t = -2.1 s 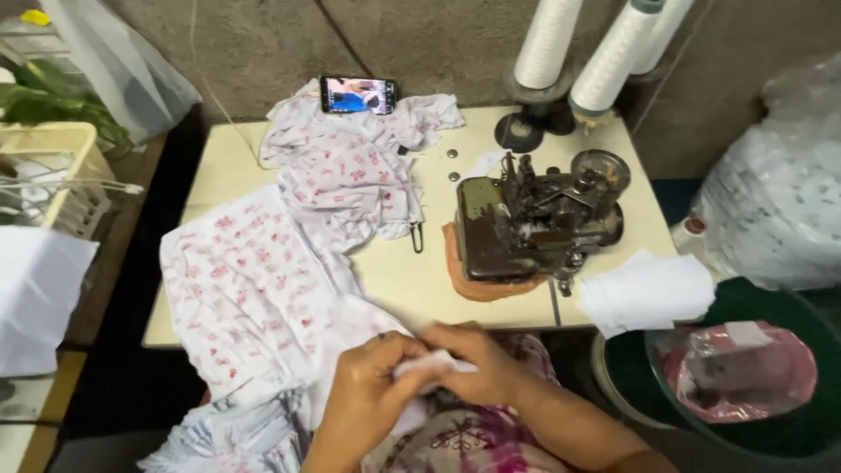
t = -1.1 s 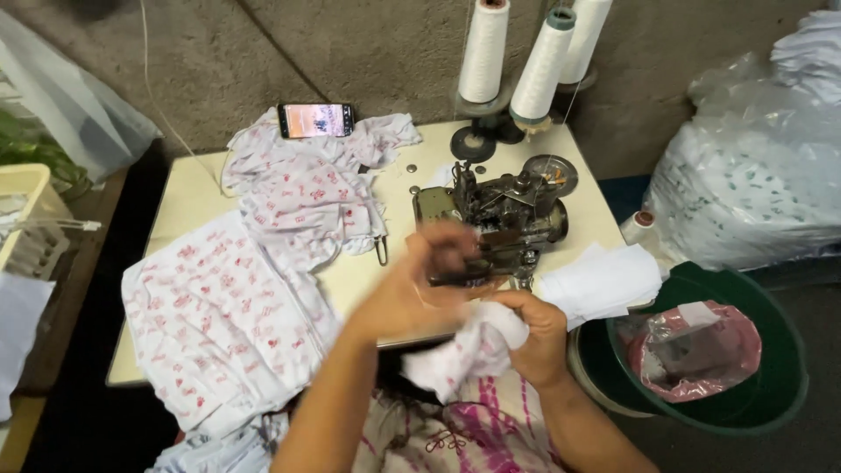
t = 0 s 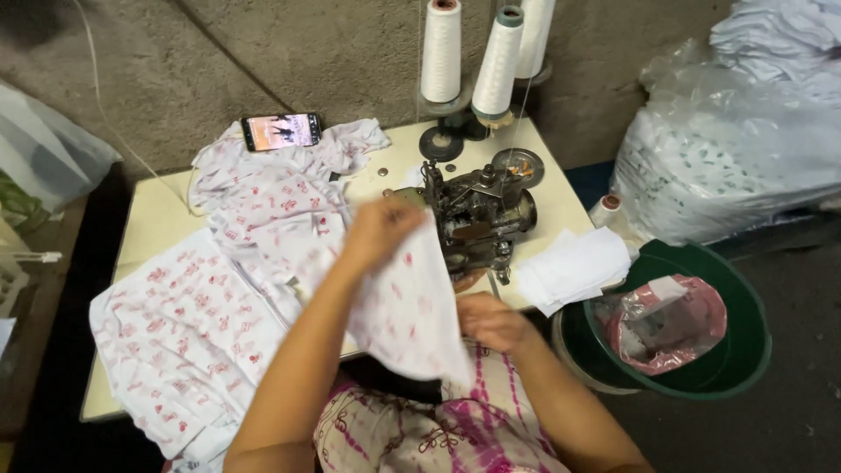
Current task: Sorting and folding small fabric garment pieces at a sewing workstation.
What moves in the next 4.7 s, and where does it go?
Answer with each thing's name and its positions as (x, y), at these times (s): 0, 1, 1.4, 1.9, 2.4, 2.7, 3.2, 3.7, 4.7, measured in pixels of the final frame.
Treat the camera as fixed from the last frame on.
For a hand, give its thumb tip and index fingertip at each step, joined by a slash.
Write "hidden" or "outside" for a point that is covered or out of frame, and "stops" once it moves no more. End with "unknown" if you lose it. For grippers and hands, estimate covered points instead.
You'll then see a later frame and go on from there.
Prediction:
white fabric piece with pink print: (401, 300) (378, 304) (396, 308) stops
plain white fabric strip: (576, 267) (576, 267) (589, 257) (582, 254) (681, 240) (551, 261) (437, 281) (427, 305) (432, 297)
left hand: (422, 219)/(418, 218) (473, 280)/(453, 247) (510, 303)/(509, 287) (548, 268)/(535, 256) (551, 283)/(550, 261) (541, 263)/(539, 265) (418, 247)/(415, 248) (427, 273)/(428, 281) (397, 238)/(400, 229)
right hand: (464, 323)/(443, 313) (466, 320)/(461, 314) (542, 277)/(547, 276) (555, 268)/(555, 268) (700, 227)/(712, 224) (551, 276)/(566, 228) (482, 306)/(481, 305) (433, 326)/(424, 324) (461, 352)/(463, 348)

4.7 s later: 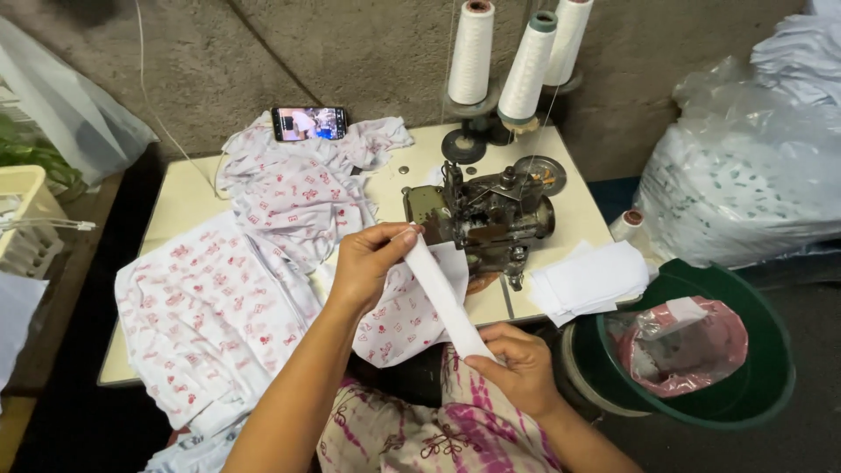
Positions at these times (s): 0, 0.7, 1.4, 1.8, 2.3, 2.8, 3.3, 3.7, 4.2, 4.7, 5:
white fabric piece with pink print: (401, 318) (401, 318) (389, 306) (399, 298) (389, 294) (388, 285) (388, 275) (387, 266) (395, 260) (387, 262) (374, 271)
plain white fabric strip: (444, 300) (467, 305) (461, 315) (468, 337) (457, 296) (450, 275) (446, 252) (443, 236) (436, 221) (428, 213) (417, 211)
left hand: (414, 238)/(417, 230) (451, 242)/(448, 232) (445, 253)/(443, 249) (482, 284)/(462, 252) (454, 285)/(462, 269) (459, 285)/(460, 271) (460, 280)/(466, 266) (455, 272)/(462, 264) (459, 272)/(457, 275) (455, 266)/(456, 262) (441, 249)/(443, 236)
right hand: (468, 358)/(471, 354) (480, 366)/(480, 372) (465, 376)/(468, 372) (469, 374)/(470, 359) (467, 313)/(461, 309) (468, 289)/(460, 286) (471, 288)/(462, 283) (471, 283)/(462, 282) (472, 281)/(460, 279) (475, 332)/(480, 293) (476, 318)/(480, 307)

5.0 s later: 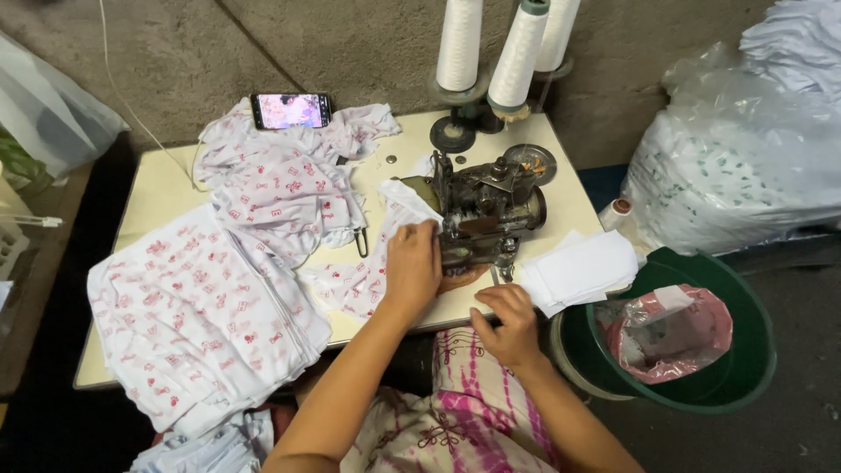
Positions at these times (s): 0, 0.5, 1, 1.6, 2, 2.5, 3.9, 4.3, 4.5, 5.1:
white fabric piece with pink print: (371, 269) (367, 287) (357, 288) (371, 324) (405, 334) (442, 365) (457, 322) (444, 346) (458, 374) (428, 329)
plain white fabric strip: (411, 202) (428, 262) (444, 315) (413, 370) hidden hidden hidden hidden hidden (486, 389)
left hand: (435, 241)/(437, 227) (444, 277)/(445, 269) (408, 292)/(403, 279) (310, 291)/(316, 292) (400, 310)/(402, 308) (434, 371)/(435, 356) (426, 302)/(443, 309) (454, 337)/(463, 338) (475, 362)/(464, 368) (313, 291)/(313, 273)
right hand: (471, 310)/(475, 299) (455, 311)/(451, 311) (442, 320)/(443, 318) (437, 394)/(423, 384) (405, 342)/(410, 334) (465, 309)/(451, 305) (469, 281)/(458, 272) (480, 350)/(457, 274) (483, 391)/(439, 304) (483, 295)/(480, 291)

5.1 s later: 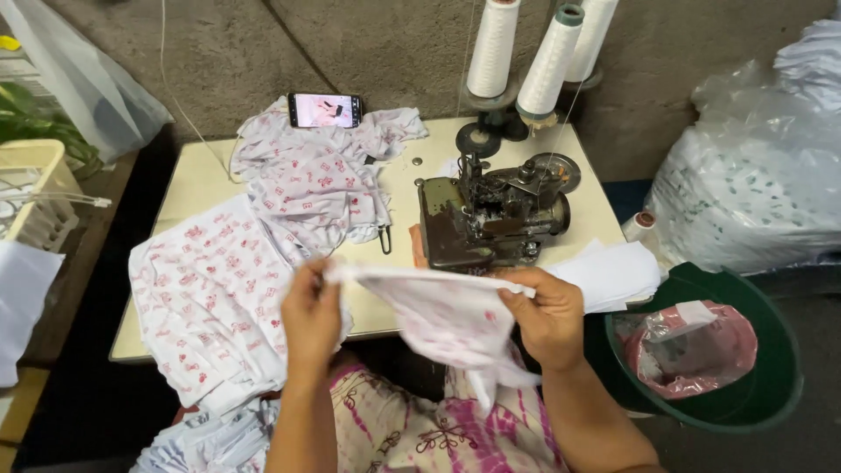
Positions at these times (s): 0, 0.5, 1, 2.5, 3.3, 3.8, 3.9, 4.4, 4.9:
white fabric piece with pink print: (444, 322) (424, 299) (392, 290) (421, 302) stops
plain white fabric strip: (499, 381) (407, 324) (342, 285) (355, 282) stops
plain white fabric strip: (608, 276) (608, 276) (608, 276) (610, 267) (706, 267) (566, 293) (540, 299) (474, 270) (482, 288)
left hand: (335, 280)/(336, 263) (461, 222)/(455, 220) (472, 276)/(471, 256) (583, 281)/(576, 271) (569, 294)/(572, 278) (585, 307)/(571, 297) (555, 284)/(546, 278) (431, 224)/(429, 234) (432, 255)/(432, 259)
right hand: (499, 293)/(497, 289) (480, 307)/(463, 291) (454, 333)/(449, 320) (587, 286)/(585, 282) (755, 268)/(762, 258) (565, 277)/(575, 213) (546, 319)/(550, 205) (506, 288)/(498, 282) (518, 309)/(506, 299)

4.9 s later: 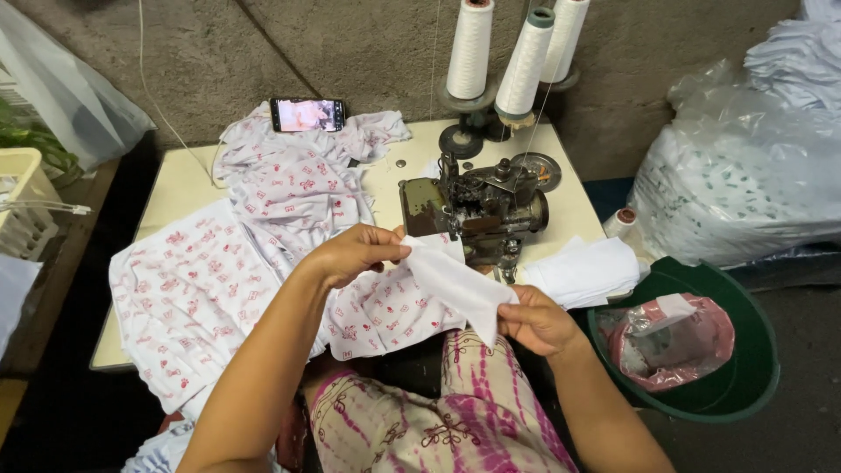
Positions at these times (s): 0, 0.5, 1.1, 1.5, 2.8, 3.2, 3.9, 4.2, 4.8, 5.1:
white fabric piece with pink print: (386, 310) (386, 310) (386, 310) (386, 310) (386, 310) (386, 310) (371, 300) (380, 300) (375, 291) (379, 289)
plain white fabric strip: (459, 286) (470, 326) (433, 283) (443, 299) (448, 289) (458, 293) (457, 306) (457, 337) (453, 298) (454, 280)
left hand: (410, 256)/(411, 259) (480, 331)/(481, 317) (419, 256)/(416, 259) (404, 245)/(403, 252) (423, 234)/(421, 229) (450, 232)/(446, 223) (444, 246)/(441, 246) (468, 276)/(454, 247) (451, 284)/(463, 265) (458, 283)/(461, 264)
right hand: (500, 308)/(488, 299) (461, 307)/(455, 283) (466, 304)/(457, 301) (484, 342)/(474, 334) (473, 345)/(474, 342) (472, 348)/(466, 342) (467, 365)/(464, 347) (459, 373)/(462, 361) (458, 347)/(457, 328) (467, 281)/(455, 276)

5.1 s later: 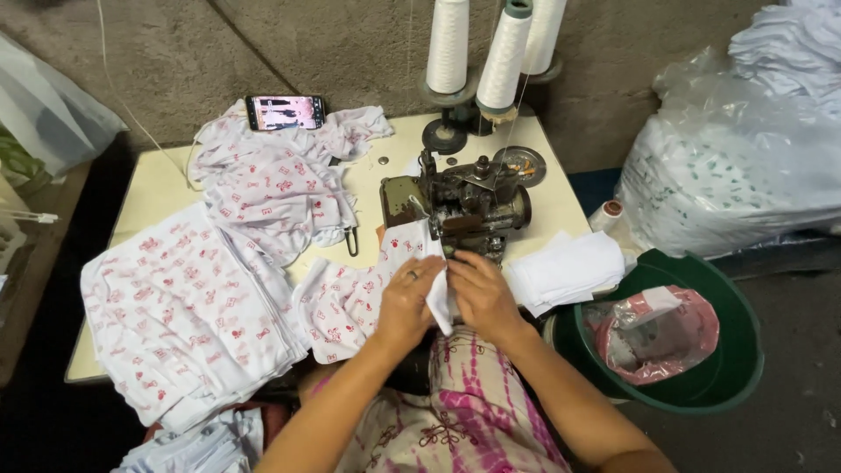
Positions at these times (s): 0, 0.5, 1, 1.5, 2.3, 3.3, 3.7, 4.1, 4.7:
white fabric piece with pink print: (356, 298) (363, 286) (363, 279) (359, 275) (362, 261) (340, 284) (390, 305) (389, 305) (260, 189)
plain white fabric strip: (305, 286) (305, 286) (305, 286) (305, 286) (305, 286) (309, 282) (331, 314) hidden hidden
plain white fabric strip: (438, 282) (427, 267) (426, 249) (419, 228) (410, 205) (394, 241) (485, 263) (370, 254) hidden
left hand: (444, 283)/(446, 264) (438, 272)/(443, 256) (438, 268)/(441, 258) (439, 265)/(442, 257) (440, 259)/(441, 254) (395, 243)/(387, 232) (482, 304)/(481, 272) (389, 305)/(363, 258) (280, 219)/(195, 196)
right hand: (453, 281)/(440, 277) (453, 273)/(442, 271) (454, 274)/(444, 272) (453, 276)/(443, 275) (460, 287)/(449, 280) (431, 338)/(424, 321) (421, 339)/(421, 320) (412, 325)/(409, 321) (389, 353)/(387, 312)

